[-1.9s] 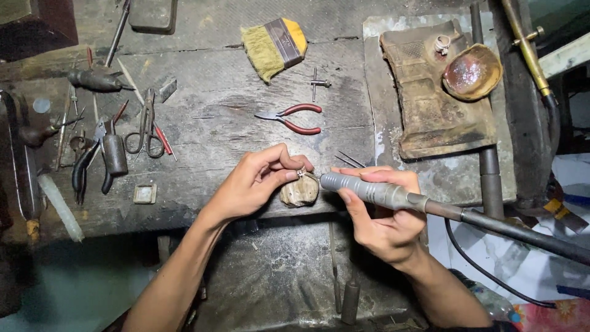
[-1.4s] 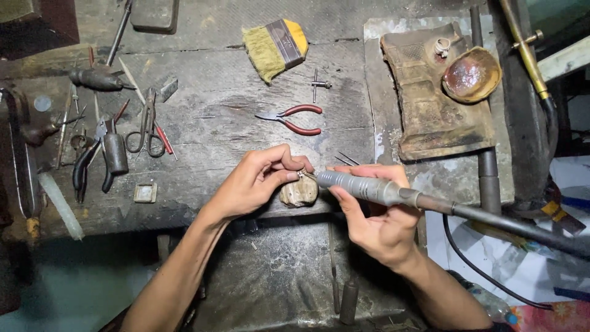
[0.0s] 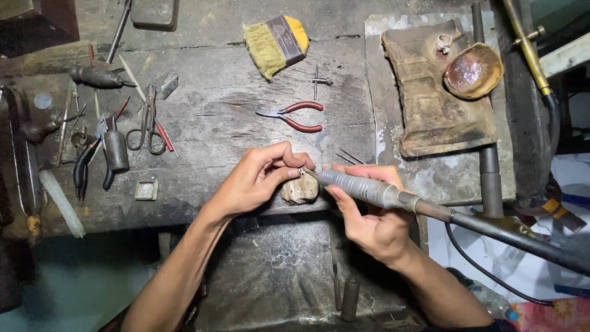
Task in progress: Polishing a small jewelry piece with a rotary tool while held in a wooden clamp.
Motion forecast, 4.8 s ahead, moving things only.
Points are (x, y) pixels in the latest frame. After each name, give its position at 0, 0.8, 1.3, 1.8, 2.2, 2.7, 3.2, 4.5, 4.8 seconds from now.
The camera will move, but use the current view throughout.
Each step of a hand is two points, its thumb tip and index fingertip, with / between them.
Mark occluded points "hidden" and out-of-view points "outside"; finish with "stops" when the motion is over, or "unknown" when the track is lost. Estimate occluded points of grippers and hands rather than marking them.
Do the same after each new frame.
gray rotary tool handpiece: (368, 189) (382, 193) (377, 192) (392, 190) (391, 189) (390, 188) stops
small silver ring: (302, 171) (304, 169) (303, 166) (291, 153) (291, 156) (290, 158) (292, 158) (299, 164) (303, 170)
left hand: (302, 174)/(299, 172) (301, 172)/(301, 170) (301, 170)/(305, 159) (285, 149)/(290, 143) (283, 147)/(290, 141) (282, 147)/(291, 146) (283, 148)/(293, 146) (297, 169)/(302, 144) (301, 175)/(307, 158)
right hand: (325, 186)/(345, 174) (347, 189)/(369, 180) (342, 185)/(366, 178) (353, 181)/(378, 178) (354, 180)/(379, 177) (356, 180)/(381, 177) (354, 179)/(379, 176) stops

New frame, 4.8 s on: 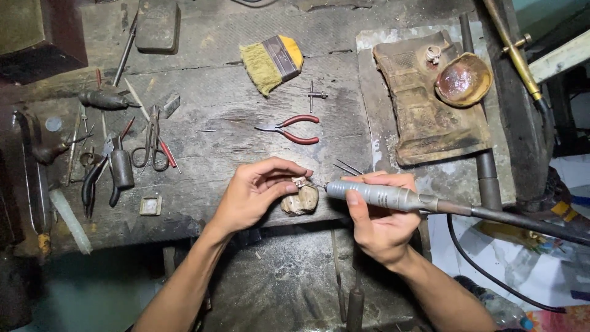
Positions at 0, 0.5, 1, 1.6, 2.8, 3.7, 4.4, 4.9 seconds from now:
gray rotary tool handpiece: (381, 196) (377, 199) (367, 208) (362, 210) (386, 198) (377, 198) (373, 200) (370, 201)
small silver ring: (300, 182) (301, 183) (301, 183) (301, 183) (288, 171) (300, 182) stops
left hand: (298, 187)/(303, 169) (299, 187)/(301, 181) (299, 188)/(300, 183) (299, 188)/(300, 182) (282, 165)/(289, 156) (297, 189)/(301, 177) stops
right hand: (350, 189)/(370, 186) (344, 192)/(366, 190) (327, 201)/(351, 192) (326, 202)/(346, 193) (356, 192)/(374, 187) (345, 190)/(366, 188) (342, 194)/(365, 192) (336, 194)/(362, 191)

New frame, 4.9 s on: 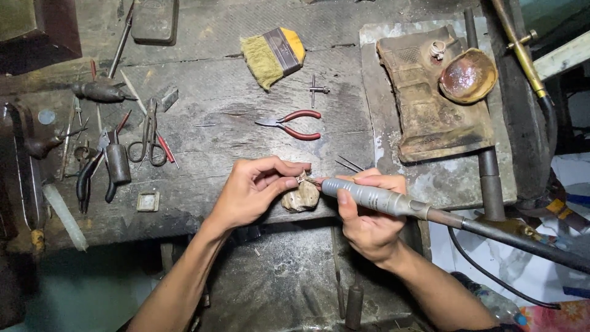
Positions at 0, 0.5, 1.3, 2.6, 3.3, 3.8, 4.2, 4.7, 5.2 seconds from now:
gray rotary tool handpiece: (373, 198) (371, 196) (367, 200) (398, 198) (378, 205) (373, 203) (371, 204) (366, 209) (377, 210)
right hand: (339, 191)/(365, 188) (336, 191)/(354, 184) (327, 194)/(342, 183) (356, 196)/(400, 183) (337, 201)/(366, 192) (333, 198)/(361, 192) (332, 200)/(350, 187) (326, 202)/(340, 186) (337, 200)/(356, 190)

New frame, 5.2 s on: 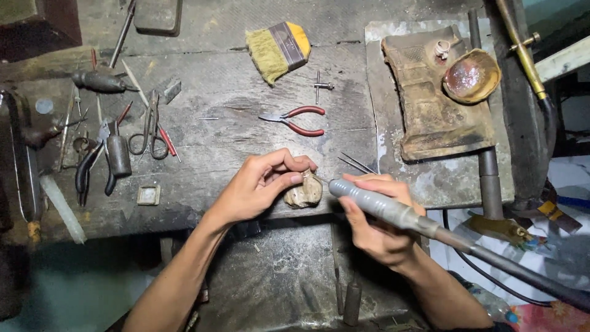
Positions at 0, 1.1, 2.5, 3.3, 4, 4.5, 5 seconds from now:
gray rotary tool handpiece: (382, 207) (365, 206) (394, 204) (379, 200) (373, 197) (375, 193) (376, 201)
right hand: (342, 196)/(361, 186) (327, 196)/(339, 183) (349, 194)/(368, 183) (338, 193)/(353, 182) (329, 191)/(340, 178) (332, 190)/(342, 176) (334, 193)/(346, 179)

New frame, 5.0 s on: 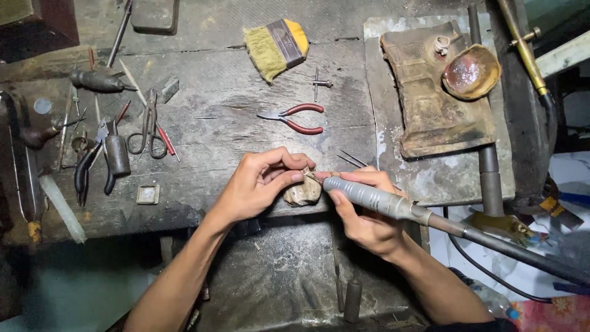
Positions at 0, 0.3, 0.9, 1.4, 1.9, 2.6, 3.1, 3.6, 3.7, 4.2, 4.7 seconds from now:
gray rotary tool handpiece: (375, 199) (373, 198) (365, 201) (372, 197) (369, 197) (399, 202) (409, 192) (408, 188) (407, 183) (395, 169) (390, 182)
small silver ring: (306, 172) (306, 172) (306, 172) (305, 172) (305, 173) (307, 172) (303, 167) (297, 160) (296, 160) (295, 161) (305, 171)
left hand: (302, 177)/(302, 171) (303, 178)/(303, 172) (305, 177)/(303, 174) (300, 176)/(305, 170) (304, 178)/(305, 174) (303, 175)/(307, 169) (300, 171)/(307, 156) (286, 156)/(295, 151) (287, 157)/(295, 149) (284, 153)/(293, 148) (302, 177)/(307, 155)
right hand: (333, 191)/(345, 177) (328, 190)/(340, 176) (323, 192)/(332, 177) (326, 189)/(337, 178) (323, 190)/(336, 177) (358, 189)/(369, 177) (366, 184)/(411, 167) (369, 183)/(409, 165) (375, 180)/(411, 159) (386, 169)/(401, 152) (370, 177)/(378, 168)

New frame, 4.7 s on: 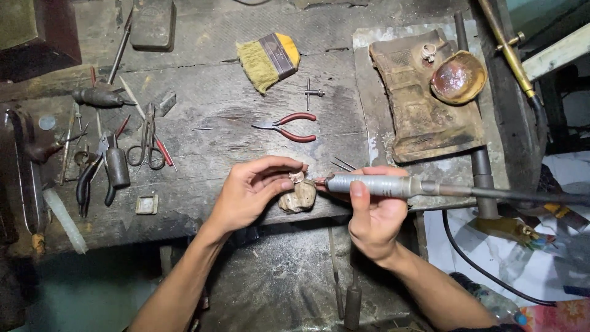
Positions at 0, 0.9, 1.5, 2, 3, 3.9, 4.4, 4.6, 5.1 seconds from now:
gray rotary tool handpiece: (379, 186) (370, 204) (366, 205) (363, 202) (361, 202) (357, 202) (383, 203) (382, 192) (377, 196)
left hand: (294, 183)/(298, 162) (291, 183)/(297, 174) stops
right hand: (359, 182)/(367, 173) (338, 198)/(360, 192) (334, 196)/(357, 192) (328, 195)/(352, 190) (324, 198)/(337, 185) (318, 197)/(329, 185) (353, 194)/(368, 184) (346, 188)/(390, 178) (344, 195)/(359, 183)

